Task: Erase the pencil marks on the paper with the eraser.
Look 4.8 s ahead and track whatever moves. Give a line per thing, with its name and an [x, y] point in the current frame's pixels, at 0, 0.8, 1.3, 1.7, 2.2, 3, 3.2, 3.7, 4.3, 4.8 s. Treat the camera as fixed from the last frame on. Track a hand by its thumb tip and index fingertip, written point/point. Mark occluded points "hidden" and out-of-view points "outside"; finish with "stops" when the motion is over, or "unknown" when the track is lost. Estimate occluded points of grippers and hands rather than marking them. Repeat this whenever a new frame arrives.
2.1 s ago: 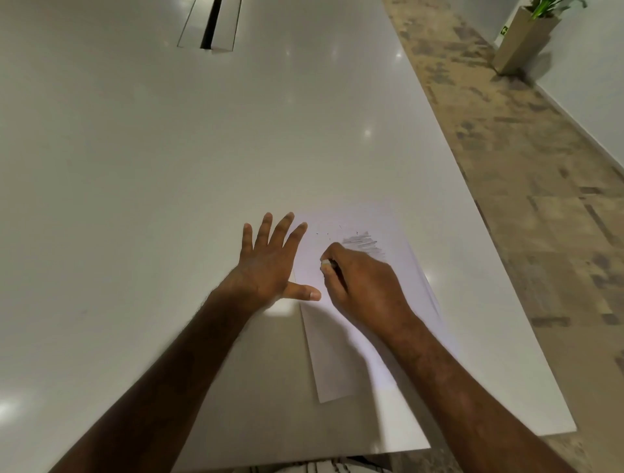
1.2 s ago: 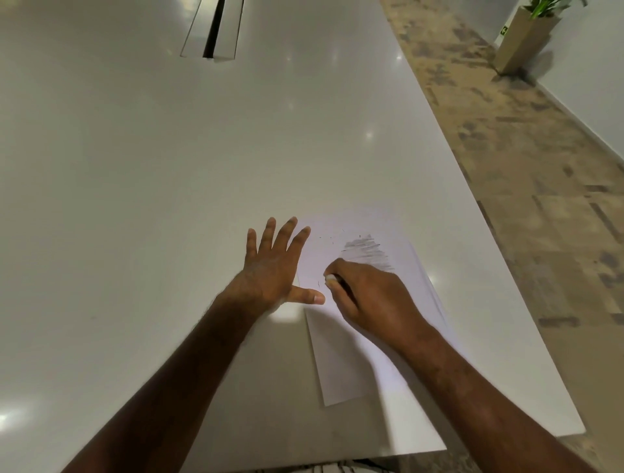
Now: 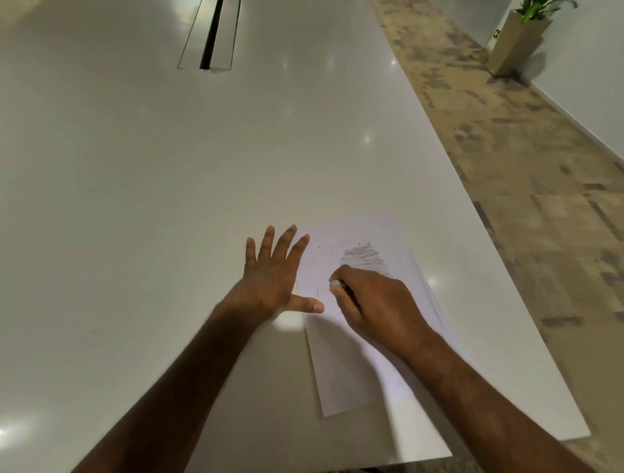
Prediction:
small white eraser with dark sleeve: [337, 285] [345, 271] [350, 261] [352, 255] [347, 262] [347, 249] [342, 262] [350, 242] [354, 254] [362, 243]
right hand: [337, 281]/[337, 287] [345, 268]/[345, 273] [351, 258]/[351, 263] [353, 253]/[354, 257] [348, 261]/[348, 267] [347, 245]/[349, 250] [343, 262]/[346, 268] [352, 241]/[353, 244] [356, 251]/[357, 255] [363, 241]/[364, 245]

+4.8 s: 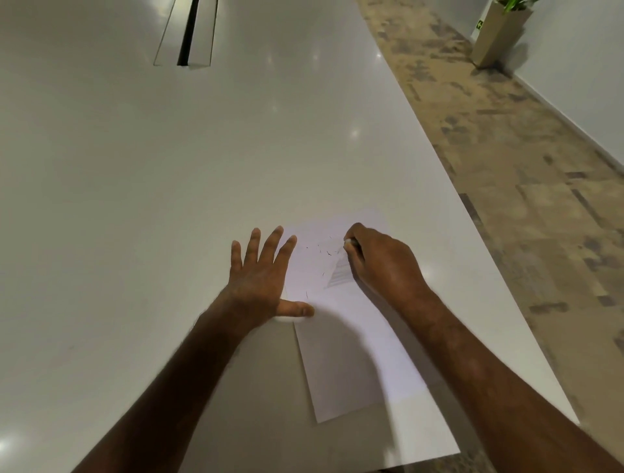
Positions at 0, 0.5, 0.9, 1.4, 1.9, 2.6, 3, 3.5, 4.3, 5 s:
small white eraser with dark sleeve: [350, 242] [341, 252] [342, 245] [346, 246] [350, 250] [362, 237] [363, 238] [342, 266] [335, 281] [328, 283]
left hand: [314, 308]/[291, 234] [313, 308]/[290, 233] [313, 308]/[290, 234] [317, 307]/[290, 234] [313, 308]/[290, 233] [307, 299]/[292, 242] [384, 354]/[392, 334] [398, 374]/[407, 334] [390, 367]/[385, 347] [392, 367]/[384, 346]
right hand: [350, 240]/[352, 244] [341, 251]/[343, 256] [344, 245]/[346, 251] [349, 244]/[350, 251] [356, 250]/[357, 257] [365, 237]/[367, 244] [361, 238]/[364, 241] [343, 265]/[343, 272] [334, 280]/[335, 283] [328, 280]/[330, 284]

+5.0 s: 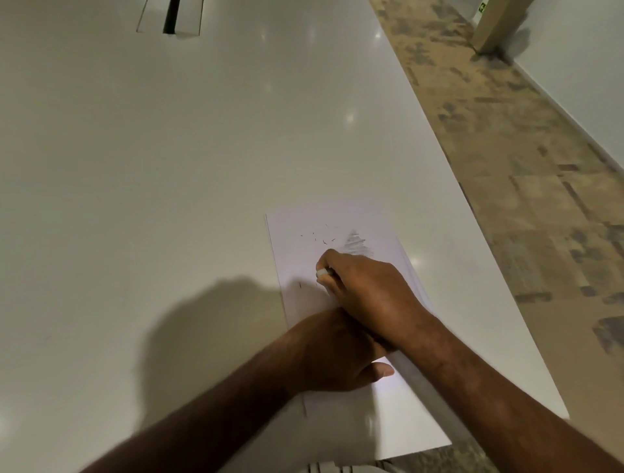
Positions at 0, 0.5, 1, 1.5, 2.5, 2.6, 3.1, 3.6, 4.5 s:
small white eraser with dark sleeve: [324, 273] [332, 260] [337, 249] [341, 255] [335, 245] [334, 244] [334, 272] [336, 263] [347, 248]
left hand: [388, 361]/[380, 339] [389, 362]/[399, 331] [388, 360]/[403, 325] [392, 363]/[408, 326] [388, 361]/[404, 328] [389, 361]/[404, 328] [384, 360]/[385, 339] [385, 358]/[391, 332] [389, 359]/[405, 326]
right hand: [324, 270]/[326, 275] [332, 259]/[335, 263] [337, 248]/[341, 252] [344, 252]/[347, 257] [336, 243]/[340, 249] [336, 242]/[341, 248] [339, 269]/[340, 272] [338, 261]/[340, 265] [351, 248]/[352, 251]

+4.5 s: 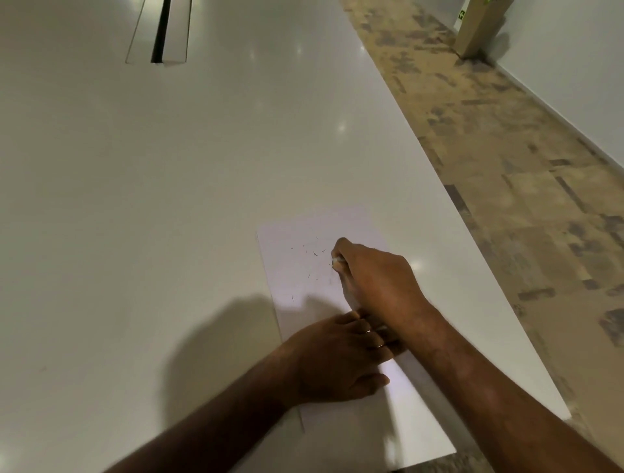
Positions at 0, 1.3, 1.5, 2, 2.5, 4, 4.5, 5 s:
small white eraser with dark sleeve: [337, 260] [337, 254] [342, 240] [340, 256] [349, 236] [360, 259] [363, 251] [365, 252]
right hand: [342, 260]/[343, 263] [339, 253]/[342, 256] [344, 238]/[349, 243] [345, 254]/[347, 258] [352, 235]/[355, 241] [365, 260]/[367, 262] [365, 253]/[365, 257] [368, 255]/[368, 257]

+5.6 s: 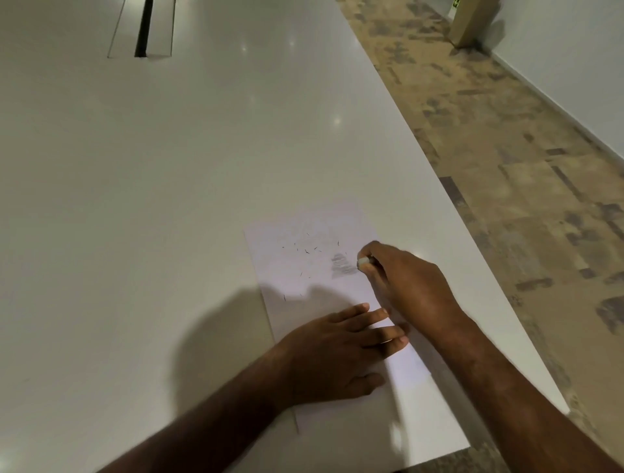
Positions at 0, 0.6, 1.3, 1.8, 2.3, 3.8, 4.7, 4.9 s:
small white eraser with dark sleeve: [365, 260] [360, 271] [350, 258] [351, 271] [357, 269] [342, 278] [332, 254] [335, 272]
right hand: [368, 261]/[368, 267] [369, 271]/[368, 277] [354, 256]/[355, 262] [355, 267]/[358, 272] [363, 267]/[364, 273] [346, 275]/[346, 282] [334, 253]/[336, 258] [339, 271]/[341, 277]

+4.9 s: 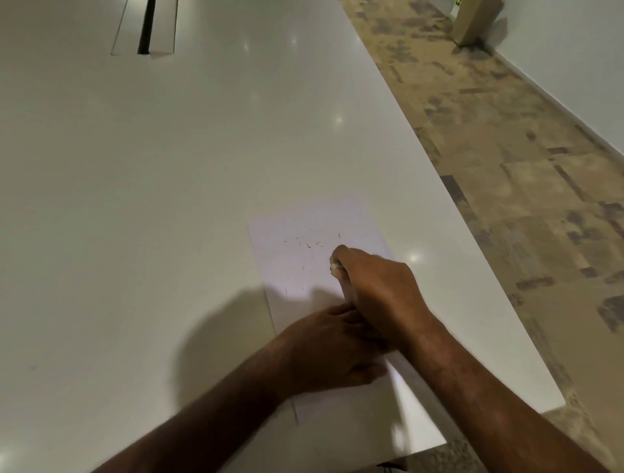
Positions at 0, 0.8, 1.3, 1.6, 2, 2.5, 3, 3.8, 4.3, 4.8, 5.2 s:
small white eraser with dark sleeve: [335, 266] [344, 260] [349, 260] [345, 271] [343, 265] [328, 237] [319, 257] [310, 260] [295, 251] [289, 273] [291, 268]
left hand: [380, 358]/[394, 332] [381, 360]/[400, 329] [381, 360]/[401, 329] [382, 361]/[398, 332] [383, 360]/[400, 329] [382, 363]/[399, 335] [381, 364]/[391, 334] [380, 362]/[391, 331] [382, 362]/[394, 330] [376, 359]/[369, 345] [376, 362]/[378, 340]
right hand: [340, 264]/[342, 271] [353, 259]/[353, 265] [354, 258]/[355, 265] [353, 271]/[354, 278] [347, 264]/[349, 271] [333, 235]/[334, 241] [322, 254]/[325, 260] [316, 258]/[315, 263] [300, 251]/[297, 255] [296, 272]/[294, 275] [295, 268]/[298, 271]

